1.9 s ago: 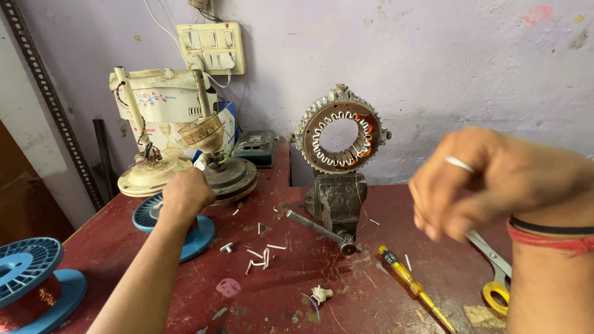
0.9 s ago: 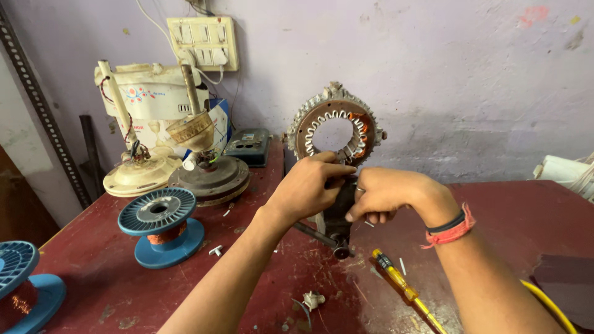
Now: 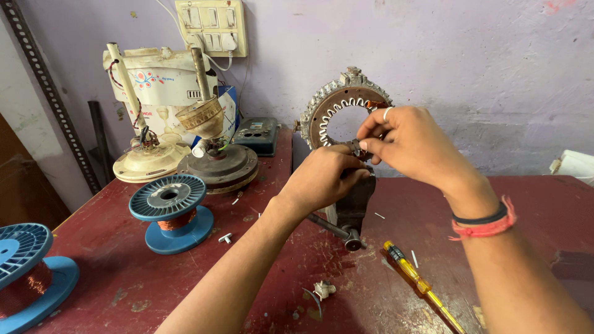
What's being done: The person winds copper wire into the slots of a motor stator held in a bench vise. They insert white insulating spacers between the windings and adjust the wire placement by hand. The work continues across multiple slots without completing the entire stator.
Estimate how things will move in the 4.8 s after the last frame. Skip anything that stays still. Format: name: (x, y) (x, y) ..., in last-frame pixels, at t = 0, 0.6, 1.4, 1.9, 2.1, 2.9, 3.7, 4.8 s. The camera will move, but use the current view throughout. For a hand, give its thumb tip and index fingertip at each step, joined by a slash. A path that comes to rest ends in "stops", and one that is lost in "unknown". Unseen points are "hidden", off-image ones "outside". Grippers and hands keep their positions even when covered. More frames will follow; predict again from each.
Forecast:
thin copper wire strand: (362, 156) (361, 152) (354, 151) (354, 154) (358, 158) (355, 155) (347, 154) (361, 154)
left hand: (366, 177)/(362, 169) (354, 163)/(346, 161) (350, 160)/(305, 134) (348, 161)/(321, 132) (346, 160)/(321, 131) (349, 159)/(340, 136) (343, 159)/(338, 137) (345, 161)/(345, 146)
right hand: (363, 143)/(358, 139) (375, 142)/(366, 134) (350, 135)/(354, 132) (358, 147)/(358, 144) (364, 156)/(366, 153) (359, 140)/(349, 126) (352, 155)/(341, 132) (364, 147)/(365, 151)

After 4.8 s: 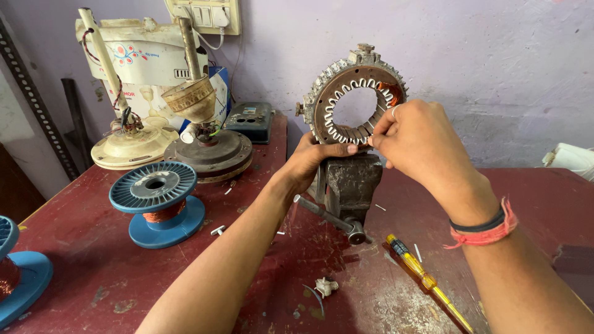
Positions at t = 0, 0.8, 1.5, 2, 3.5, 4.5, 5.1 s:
thin copper wire strand: (368, 143) (369, 144) (374, 152) (370, 149) (381, 156) hidden (372, 167)
left hand: (352, 149)/(351, 134) (352, 148)/(352, 132) (352, 148)/(350, 135) (351, 147)/(343, 130) (350, 149)/(348, 135) (349, 147)/(336, 120) (350, 146)/(338, 123)
right hand: (377, 135)/(377, 138) (375, 142)/(377, 148) (380, 151)/(387, 159) (375, 146)/(374, 148) (392, 154)/(392, 161) (424, 110)/(405, 100) (368, 140)/(363, 111)

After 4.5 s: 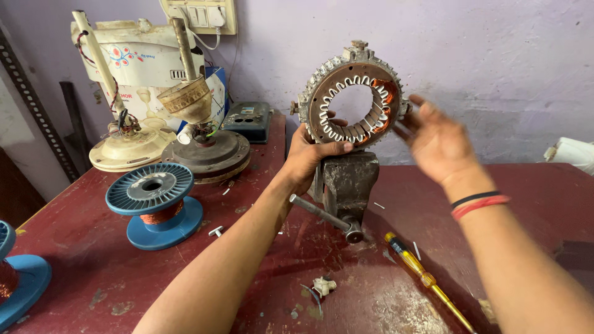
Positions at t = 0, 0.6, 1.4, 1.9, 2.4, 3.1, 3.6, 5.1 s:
left hand: (349, 145)/(336, 118) (350, 145)/(338, 121) (351, 145)/(337, 121) (351, 146)/(339, 124) (352, 144)/(337, 125) (353, 145)/(344, 127) (352, 142)/(341, 122) (291, 140)/(307, 143)
right hand: (425, 106)/(406, 97) (368, 138)/(363, 109) (362, 143)/(355, 123) (366, 142)/(356, 124) (369, 143)/(359, 122) (371, 141)/(360, 120) (367, 139)/(362, 126) (379, 144)/(355, 147)

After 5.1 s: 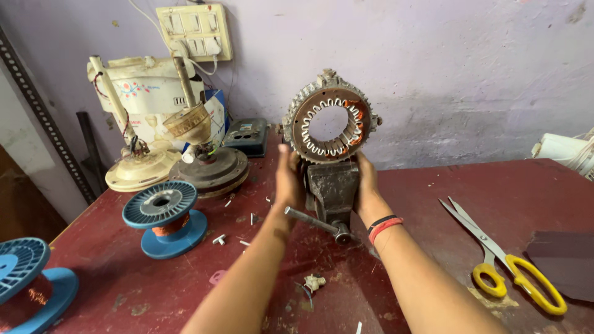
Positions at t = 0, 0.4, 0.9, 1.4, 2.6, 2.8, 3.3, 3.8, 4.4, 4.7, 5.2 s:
dark metal bench vise: (332, 193) (333, 190) (337, 187) (330, 211) (323, 216) stops
thin copper wire strand: hidden hidden hidden hidden (373, 135) (351, 169) (346, 163) (347, 173) stops
left hand: (281, 150)/(299, 151) (320, 177)/(304, 158) (314, 170)/(306, 152) (313, 184)/(316, 159) (351, 177)/(323, 194) (388, 196)/(341, 215) (363, 202)/(347, 203) (346, 227)/(328, 218) (358, 218)/(337, 230) (346, 230)/(319, 246) (362, 249)/(317, 236)
right hand: (358, 149)/(339, 153) (342, 170)/(336, 171) (345, 165)/(333, 165) (345, 174)/(346, 159) (402, 100)/(401, 80) (390, 111)/(372, 88) (376, 141)/(340, 123) (369, 149)/(347, 125) (364, 162)/(349, 132) (363, 161)/(346, 128) (365, 156)/(342, 126)

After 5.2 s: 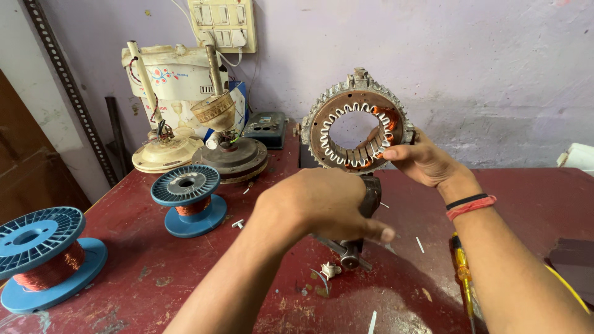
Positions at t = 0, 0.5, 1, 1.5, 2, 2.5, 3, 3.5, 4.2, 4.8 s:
thin copper wire strand: (368, 172) (368, 173) (363, 171) (358, 169) (353, 167) (376, 190) (374, 169) (360, 160) (361, 161) (359, 156)
left hand: (385, 242)/(339, 227) (343, 262)/(326, 262) (346, 220)/(301, 213) (293, 165)/(322, 114) (290, 128)/(304, 127) (356, 188)/(379, 187) (365, 185)/(371, 180) (350, 160)/(345, 168) (354, 171)/(334, 177) (355, 159)/(324, 190)
right hand: (388, 155)/(366, 125) (388, 151)/(367, 123) (389, 154)/(367, 119) (431, 103)/(416, 127) (396, 218)/(367, 189) (381, 222)/(366, 218) (385, 163)/(371, 156) (375, 154)/(359, 147) (375, 151)/(355, 145) (378, 148)/(368, 137)

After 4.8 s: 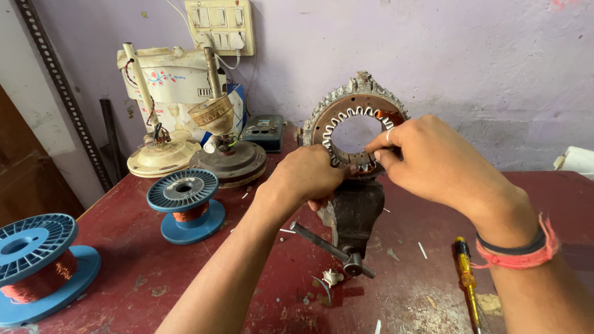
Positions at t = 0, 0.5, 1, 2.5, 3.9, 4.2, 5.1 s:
thin copper wire strand: (360, 164) (359, 166) (358, 158) (363, 211) (365, 189) (363, 162) (363, 169)
left hand: (356, 167)/(325, 198) (355, 166)/(326, 196) (352, 163)/(334, 194) (361, 288)/(337, 290) (370, 269)/(340, 274) (374, 208)/(356, 177) (353, 217)/(369, 172)
right hand: (379, 156)/(369, 145) (473, 75)/(461, 90) (419, 101)/(368, 137) (402, 115)/(372, 136) (401, 124)/(377, 137) (403, 122)/(376, 136) (411, 122)/(375, 142)

